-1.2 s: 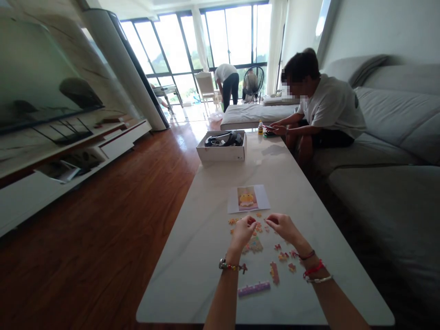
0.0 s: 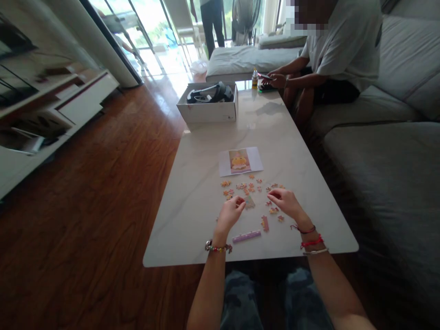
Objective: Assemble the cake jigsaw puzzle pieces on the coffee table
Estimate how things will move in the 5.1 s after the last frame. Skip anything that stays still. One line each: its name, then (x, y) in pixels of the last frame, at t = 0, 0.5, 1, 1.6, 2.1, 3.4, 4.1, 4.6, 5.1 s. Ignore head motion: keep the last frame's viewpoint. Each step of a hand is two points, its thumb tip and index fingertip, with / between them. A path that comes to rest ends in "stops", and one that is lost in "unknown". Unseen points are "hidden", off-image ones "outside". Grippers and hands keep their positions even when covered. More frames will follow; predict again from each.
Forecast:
small pink puzzle piece: (245, 202) (251, 202) (261, 203) (261, 213) (261, 214) (261, 215) stops
small pink puzzle piece: (267, 194) (274, 196) (265, 203) (264, 213) (265, 214) (279, 208) hidden hidden hidden
left hand: (245, 203)/(247, 205) (250, 203)/(250, 204) (261, 205)/(261, 204) (261, 213)/(261, 215) (260, 218)/(259, 216) (261, 215)/(259, 216) (261, 216)/(258, 215) (261, 219)/(259, 216) (263, 223)/(262, 219)
right hand: (268, 197)/(268, 199) (275, 197)/(273, 197) (267, 202)/(266, 204) (268, 211)/(263, 214) (269, 212)/(265, 214) (280, 208)/(278, 205) (277, 204)/(275, 201) (279, 209)/(275, 208) (278, 211)/(274, 210)

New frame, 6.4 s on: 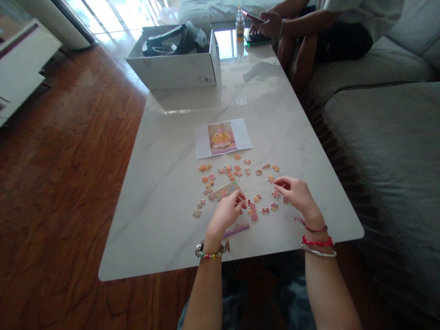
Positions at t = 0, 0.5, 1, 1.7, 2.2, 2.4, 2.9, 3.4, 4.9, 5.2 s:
short pink strip of joined puzzle pieces: (252, 212) (252, 212) (252, 212) (252, 212) (252, 212) (252, 212) (252, 212) (252, 212) (252, 216) (248, 195)
small pink puzzle piece: (246, 203) (267, 198) (278, 193) (246, 197) (247, 197) (247, 197) (246, 198) (248, 199) hidden hidden
left hand: (244, 202)/(246, 203) (264, 198)/(265, 199) (280, 195)/(278, 195) (245, 200)/(246, 199) (247, 199)/(250, 196) (245, 198)/(249, 196) (247, 203)/(247, 201) (249, 201)/(249, 200) (244, 225)/(245, 221) (252, 199)/(250, 195)
right hand: (275, 188)/(272, 187) (287, 200)/(285, 197) (284, 195)/(284, 196) (270, 197)/(268, 197) (251, 200)/(250, 201) (253, 199)/(251, 199) (253, 198)/(251, 200) (251, 202)/(249, 201) (250, 213)/(251, 210) (249, 196)/(250, 188)

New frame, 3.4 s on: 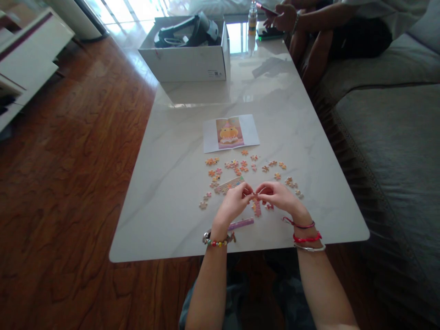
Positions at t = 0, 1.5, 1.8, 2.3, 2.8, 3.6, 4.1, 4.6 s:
short pink strip of joined puzzle pieces: (257, 208) (257, 212) (255, 190) (255, 187) (255, 190) (252, 204) (258, 197) (260, 191)
left hand: (255, 196)/(255, 195) (250, 219)/(250, 215) (259, 194)/(257, 190) (258, 186)/(255, 190) (255, 190)/(255, 192) (255, 200)/(250, 190) (255, 192)/(250, 183) (249, 192)/(248, 187)
right hand: (257, 198)/(255, 197) (255, 208)/(256, 205) (255, 191)/(257, 183) (255, 186)/(255, 171) (258, 188)/(257, 176) (252, 201)/(255, 191) (261, 194)/(263, 187) (262, 180)/(260, 171)

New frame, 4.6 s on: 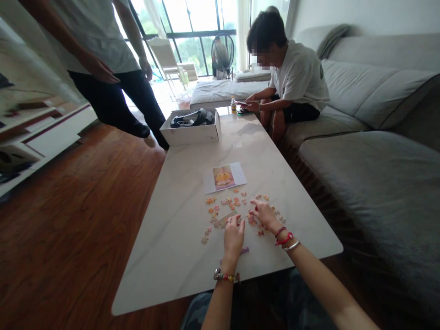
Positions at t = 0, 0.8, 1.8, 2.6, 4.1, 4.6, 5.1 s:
small pink puzzle piece: hidden (255, 232) (237, 199) (233, 197) (233, 196) (233, 196) (238, 227)
left hand: (243, 220)/(242, 217) (244, 261)/(244, 250) (235, 197)/(236, 196) (234, 195)/(235, 196) (233, 195)/(234, 198) (233, 195)/(233, 198) (238, 226)/(239, 229)
right hand: (252, 211)/(250, 203) (258, 232)/(258, 230) (238, 198)/(240, 200) (234, 197)/(235, 197) (235, 196)/(235, 197) (234, 196)/(235, 197) (242, 226)/(241, 227)

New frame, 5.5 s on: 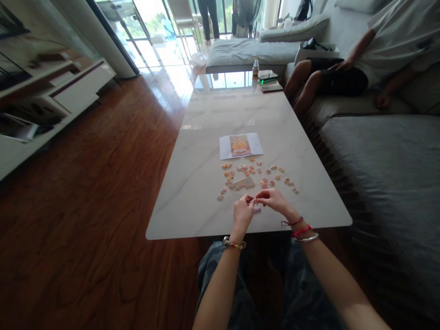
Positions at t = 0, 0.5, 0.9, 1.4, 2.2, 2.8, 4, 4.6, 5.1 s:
short pink strip of joined puzzle pieces: (264, 183) (264, 183) (264, 183) (264, 183) (264, 183) (264, 183) (258, 192) (255, 196) (255, 194)
left hand: (255, 199)/(256, 201) (257, 223)/(257, 211) (256, 224)/(259, 210) (258, 222)/(258, 209) (257, 221)/(259, 208) (242, 159)/(240, 155) (262, 223)/(260, 207) stops
right hand: (256, 202)/(255, 201) (257, 204)/(255, 205) (258, 205)/(254, 205) (261, 210)/(255, 208) (270, 188)/(269, 184) (273, 146)/(271, 150) (258, 190)/(258, 187) (256, 195)/(253, 191) (257, 193)/(253, 189)

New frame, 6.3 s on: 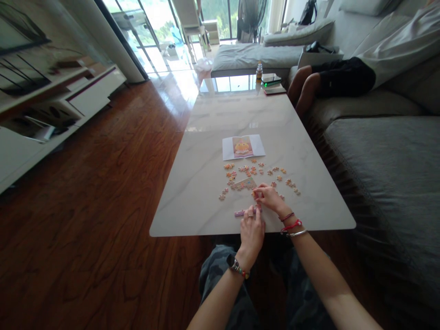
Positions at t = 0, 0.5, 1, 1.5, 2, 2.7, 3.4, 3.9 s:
left hand: (261, 222)/(260, 207) (248, 179)/(247, 177) (244, 170)/(242, 169) (244, 172)/(241, 170) (254, 205)/(251, 201) (253, 174)/(250, 173) (231, 172)/(229, 171) (225, 177)/(226, 173)
right hand: (258, 199)/(252, 194) (268, 165)/(267, 167) (268, 164)/(266, 166) (267, 166)/(267, 167) (281, 189)/(279, 191) (293, 169)/(291, 172) (269, 166)/(268, 169) (246, 169)/(244, 168)

